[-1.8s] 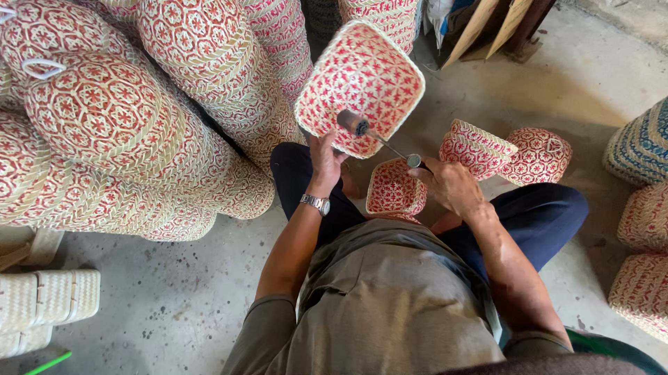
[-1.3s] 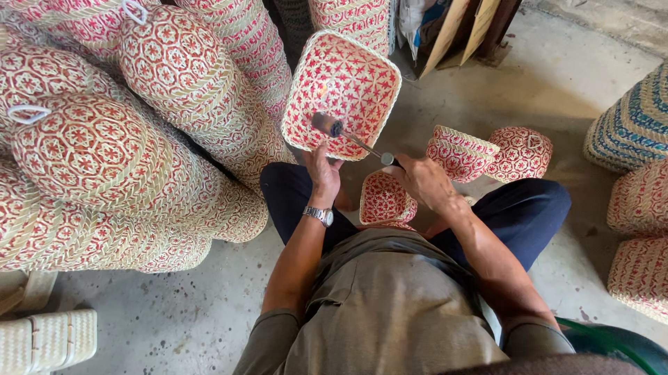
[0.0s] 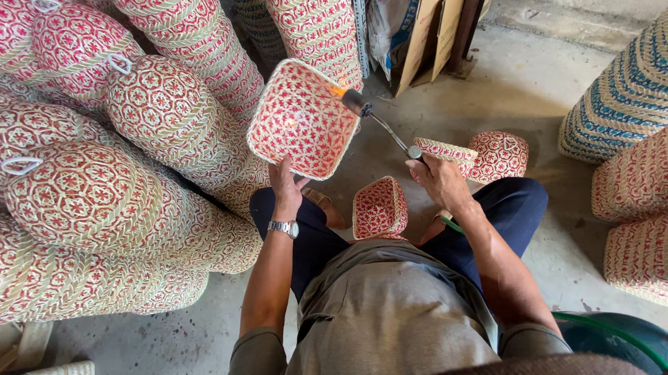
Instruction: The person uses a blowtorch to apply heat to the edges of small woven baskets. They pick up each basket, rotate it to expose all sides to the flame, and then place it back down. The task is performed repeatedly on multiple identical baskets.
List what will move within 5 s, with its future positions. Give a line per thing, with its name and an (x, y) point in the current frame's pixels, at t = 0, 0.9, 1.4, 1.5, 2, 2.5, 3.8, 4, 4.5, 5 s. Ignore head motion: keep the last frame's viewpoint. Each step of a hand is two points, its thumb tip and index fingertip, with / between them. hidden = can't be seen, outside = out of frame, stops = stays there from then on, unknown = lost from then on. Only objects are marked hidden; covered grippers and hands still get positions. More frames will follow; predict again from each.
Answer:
gas blowtorch: (390, 132) (362, 133) (418, 100) (413, 101) (402, 110) (412, 127) (453, 65) (455, 58) (454, 51) (449, 53)
small red-patterned woven basket: (304, 119) (336, 136) (353, 147) (355, 148) (353, 162) (314, 137) (301, 140) stops
small red-patterned woven basket: (379, 208) (379, 208) (379, 208) (379, 208) (379, 208) (379, 208) (379, 208) (379, 208) (376, 208) (384, 190)
left hand: (287, 157)/(277, 151) (296, 153)/(301, 152) (307, 149)/(306, 146) (310, 153)/(305, 172) (370, 206)/(367, 191) (282, 154)/(283, 137) (338, 185)/(341, 179) (363, 194)/(359, 197) (406, 200)/(395, 210) (389, 188)/(389, 191)
right hand: (409, 163)/(418, 169) (388, 166)/(394, 166) (409, 150)/(425, 153) (413, 148)/(423, 153) (409, 151)/(419, 151) (436, 163)/(453, 176) (453, 99)/(459, 112) (452, 93)/(457, 103) (448, 87)/(452, 96) (444, 87)/(449, 95)

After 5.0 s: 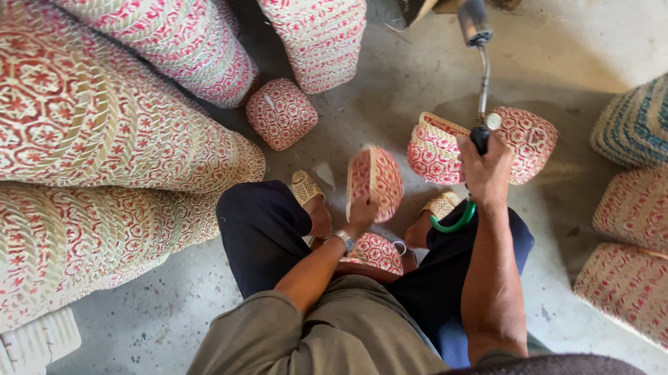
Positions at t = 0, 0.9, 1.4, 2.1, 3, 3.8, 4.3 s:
gas blowtorch: (484, 89) (412, 162) (411, 175) (371, 200) (377, 205) (371, 187) (372, 192)
small red-patterned woven basket: (375, 184) (304, 125) (276, 107) (253, 74) (252, 78) (281, 109) (296, 113)
left hand: (375, 201)/(374, 203) (239, 140)/(243, 149) (189, 144)/(206, 141) (190, 149)/(209, 124) (173, 145)/(194, 129) (210, 155)/(221, 168) (233, 155)/(241, 173)
right hand: (461, 137)/(465, 148) (449, 209)/(452, 228) (446, 228)/(449, 244) (404, 250)/(407, 250) (406, 252)/(412, 247) (402, 241)/(415, 229) (403, 243)/(414, 235)

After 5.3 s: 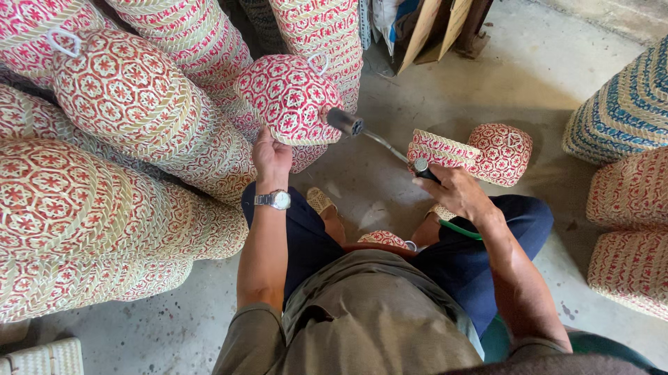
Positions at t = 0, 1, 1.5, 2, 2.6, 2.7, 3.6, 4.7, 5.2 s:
gas blowtorch: (386, 145) (403, 141) (401, 106) (399, 130) (413, 107) (411, 97) (452, 75) (359, 149) (372, 152)
small red-patterned woven basket: (289, 99) (278, 91) (310, 102) (279, 88) (292, 79) (300, 85) (370, 138) (345, 119) (316, 102)
left hand: (258, 126)/(267, 116) (227, 123)/(232, 117) (268, 120)/(275, 128) (293, 137)/(294, 122) (296, 152)/(303, 136) (302, 156)/(309, 142) (400, 195)/(397, 166) (318, 160)/(315, 151) (301, 151)/(285, 140)
right hand: (418, 184)/(432, 182) (434, 176)/(447, 185) (433, 150)/(444, 154) (428, 167)/(443, 168) (431, 146)/(449, 149) (427, 133)/(441, 134) (425, 128)/(437, 134) (386, 180)/(398, 178) (392, 178)/(407, 177)

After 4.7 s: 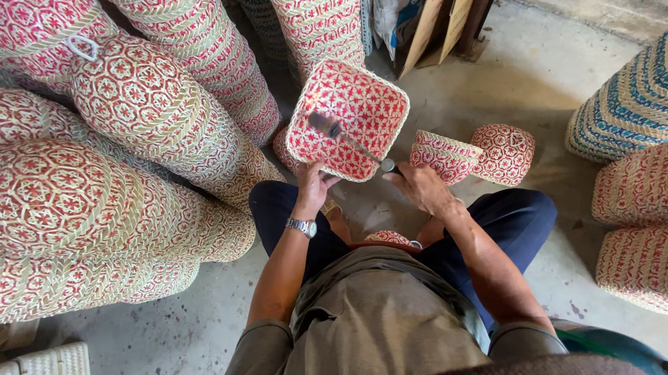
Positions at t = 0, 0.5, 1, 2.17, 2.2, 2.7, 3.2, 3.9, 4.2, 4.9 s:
gas blowtorch: (361, 148) (374, 151) (368, 161) (392, 135) (391, 142) (400, 126) (414, 150) (413, 119) (402, 135) (407, 137)
small red-patterned woven basket: (348, 120) (319, 104) (291, 100) (292, 97) (292, 97) (310, 101) (314, 107) (321, 122) (331, 121) (320, 139)
left hand: (321, 160)/(318, 152) (305, 151)/(289, 142) (289, 151)/(271, 144) (289, 145)/(276, 138) (287, 144)/(276, 137) (284, 135)/(277, 126) (277, 127)/(277, 132) (284, 117)/(283, 123) (296, 113)/(290, 121) (287, 108)/(288, 95)
right hand: (388, 178)/(400, 175) (395, 176)/(409, 175) (396, 184)/(408, 177) (409, 175)/(419, 167) (413, 177)/(421, 167) (419, 163)/(429, 167) (437, 183)/(447, 184) (432, 155)/(438, 164) (416, 165)/(425, 171) (442, 171)/(449, 187)

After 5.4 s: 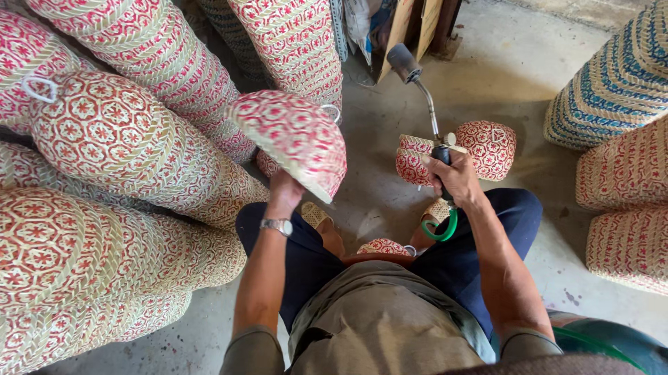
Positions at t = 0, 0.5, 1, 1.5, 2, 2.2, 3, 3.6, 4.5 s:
gas blowtorch: (431, 109) (415, 96) (410, 107) (445, 76) (454, 48) (454, 44) (455, 42) (450, 43) (442, 47)
small red-patterned woven basket: (290, 141) (343, 167) (387, 184) (316, 148) (260, 131) (259, 134) (258, 137) (254, 134) (267, 154)
left hand: (292, 153)/(302, 154) (330, 178)/(348, 175) (329, 177)/(349, 180) (280, 159)/(289, 164) (234, 147)/(241, 142) (233, 144)/(232, 154) (251, 134)/(247, 125) (265, 141)/(248, 115) (263, 150)/(256, 141)
right hand: (424, 158)/(433, 171) (407, 142)/(407, 149) (410, 155)/(417, 160) (431, 127)/(436, 133) (437, 93)/(435, 100) (439, 90)/(438, 93) (438, 90)/(438, 94) (436, 92)/(437, 93) (429, 94)/(431, 95)

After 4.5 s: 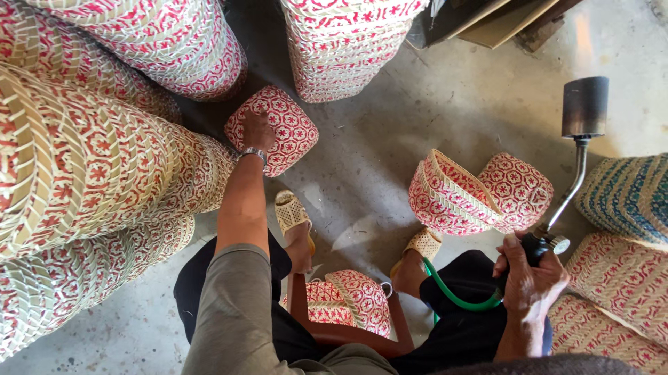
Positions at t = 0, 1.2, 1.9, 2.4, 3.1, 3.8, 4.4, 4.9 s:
gas blowtorch: (575, 185) (584, 213) (471, 193) (463, 200) (514, 212) (506, 228) (535, 265) (477, 308)
small red-patterned woven basket: (271, 130) (295, 159) stops
small red-patterned woven basket: (464, 182) (414, 191) (389, 257) (382, 258) (396, 260) (394, 280) (371, 253) (300, 188)
small red-patterned woven basket: (449, 198) (428, 196) (423, 238) (423, 249) (454, 267) outside outside outside
left hand: (268, 127)/(264, 109) (418, 203)/(417, 206) (417, 246)/(414, 257) (408, 246)/(406, 263) (392, 233)/(382, 246) (363, 249)/(365, 239) (290, 212)/(292, 227) (200, 141)/(201, 173)
right hand: (512, 236)/(513, 234) (527, 252)/(528, 265) (426, 235)/(456, 242) (417, 237)/(452, 245) (465, 240)/(484, 251) (454, 263)/(467, 269) (502, 302)/(481, 306) outside/(487, 362)

